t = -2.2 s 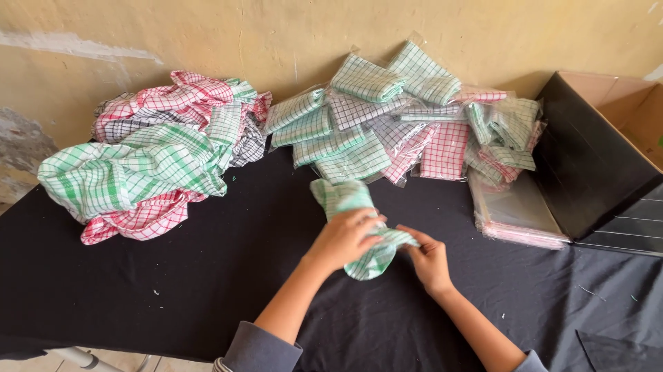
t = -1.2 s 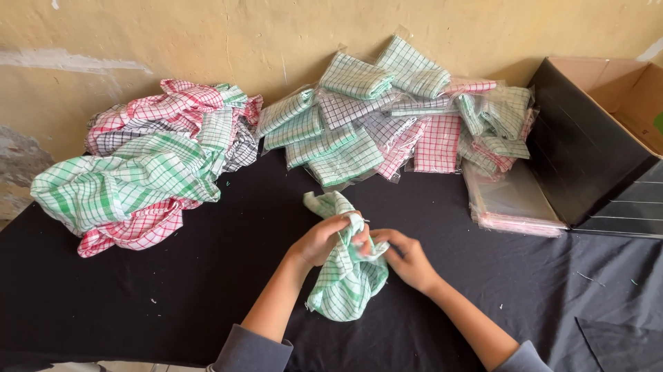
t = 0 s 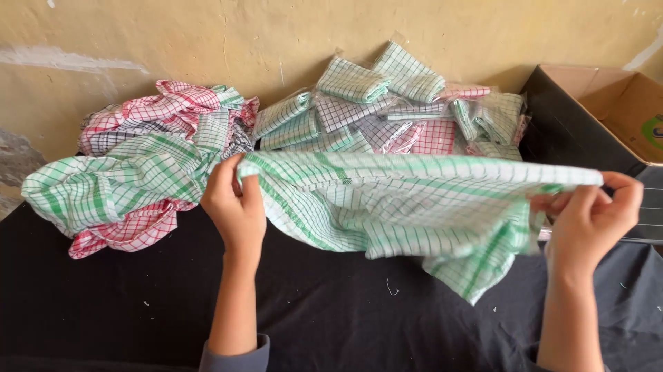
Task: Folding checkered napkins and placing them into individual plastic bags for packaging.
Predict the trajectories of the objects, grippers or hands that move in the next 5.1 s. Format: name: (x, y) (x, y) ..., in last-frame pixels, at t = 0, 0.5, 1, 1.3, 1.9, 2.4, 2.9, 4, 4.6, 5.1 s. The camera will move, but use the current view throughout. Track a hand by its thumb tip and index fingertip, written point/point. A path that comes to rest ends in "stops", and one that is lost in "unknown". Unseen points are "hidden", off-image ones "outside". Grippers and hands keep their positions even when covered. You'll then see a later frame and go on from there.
green and white checkered napkin: (409, 207) (384, 199) (382, 199) (373, 228) (367, 254) (371, 250) (369, 248) (369, 244) (371, 250) (370, 230)
left hand: (246, 170)/(249, 156) (311, 167)/(277, 143) (314, 201)/(320, 198) (244, 257)/(265, 265) (301, 226)/(304, 230) (305, 185)/(308, 175) (300, 151)/(304, 142) (308, 355)/(337, 294) (226, 332)/(241, 335) (253, 221)/(258, 216)
right hand: (585, 191)/(589, 179) (440, 190)/(440, 162) (456, 222)/(455, 217) (489, 326)/(476, 320) (454, 229)/(451, 221) (450, 193)/(451, 174) (428, 195)/(431, 180) (426, 358)/(396, 315) (549, 361)/(508, 352) (492, 238)/(518, 248)

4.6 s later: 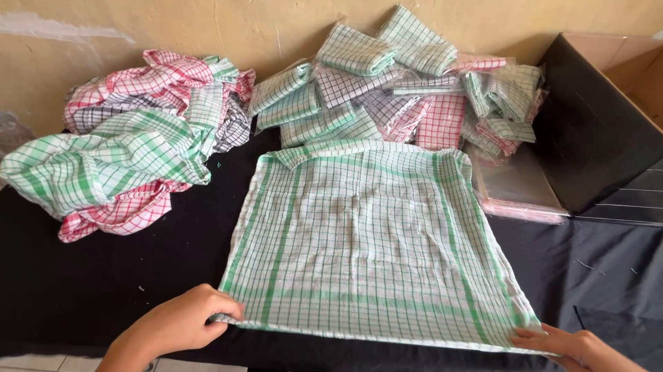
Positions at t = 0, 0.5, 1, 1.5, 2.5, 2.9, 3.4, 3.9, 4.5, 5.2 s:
green and white checkered napkin: (373, 238) (372, 217) (370, 214) (367, 213) (369, 211) (370, 209) (368, 211) (371, 233) (374, 231) (369, 247)
left hand: (224, 322)/(239, 324) (249, 207)/(254, 201) (260, 195)/(253, 176) (364, 259)/(366, 251) (331, 213)/(335, 209) (327, 231)/(323, 209) (270, 266)/(277, 233) (250, 286)/(251, 262) (291, 172)/(296, 167) (216, 240)/(241, 232)
right hand: (552, 350)/(511, 340) (500, 225)/(527, 235) (487, 220)/(499, 208) (386, 246)/(380, 226) (417, 215)/(415, 210) (431, 223)/(429, 205) (477, 285)/(466, 252) (519, 297)/(517, 299) (457, 177)/(448, 155) (532, 270)/(504, 254)

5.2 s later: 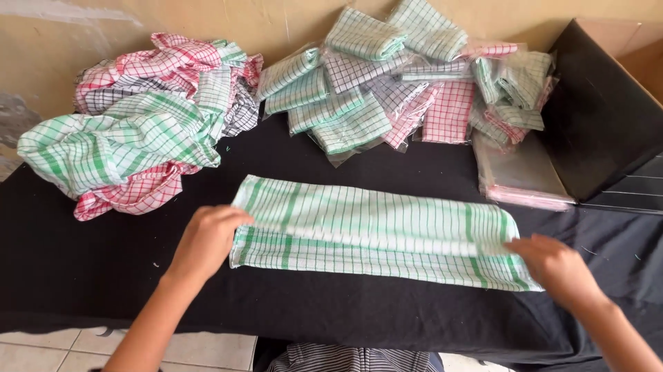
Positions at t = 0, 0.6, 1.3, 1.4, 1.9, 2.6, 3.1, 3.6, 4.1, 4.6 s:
green and white checkered napkin: (378, 234) (379, 237) (378, 240) (375, 238) (380, 240) (384, 236) (383, 238) (396, 238) (433, 239) (438, 240)
left hand: (229, 225)/(253, 217) (233, 260)/(255, 258) (284, 200)/(283, 185) (269, 196)/(265, 186) (270, 202)/(249, 195) (265, 218)/(275, 206) (269, 240)/(272, 196) (270, 237)/(273, 183) (390, 218)/(383, 157) (381, 250)/(384, 217)
right hand: (537, 258)/(510, 243) (529, 291)/(510, 276) (481, 213)/(477, 200) (493, 213)/(489, 207) (496, 215)/(508, 212) (445, 225)/(442, 209) (458, 220)/(463, 203) (351, 203)/(357, 193) (398, 186)/(366, 196) (400, 204)/(396, 201)

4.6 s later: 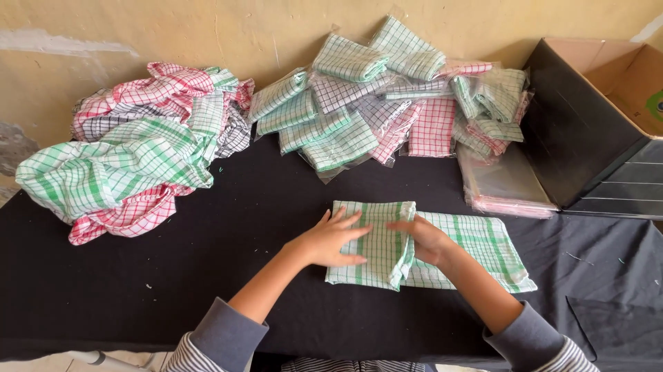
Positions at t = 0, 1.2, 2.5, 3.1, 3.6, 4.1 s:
green and white checkered napkin: (425, 248) (426, 248) (455, 242) (457, 245) stops
left hand: (370, 259)/(372, 228) (375, 271)/(356, 219) (429, 246)/(423, 220) (431, 249)/(422, 230) (435, 277)/(409, 228) (415, 240)/(400, 210)
right hand: (386, 214)/(384, 212) (373, 234)/(386, 215) (457, 200)/(429, 211) (436, 215)/(441, 195) (417, 231)/(421, 213) (430, 214)/(436, 195)

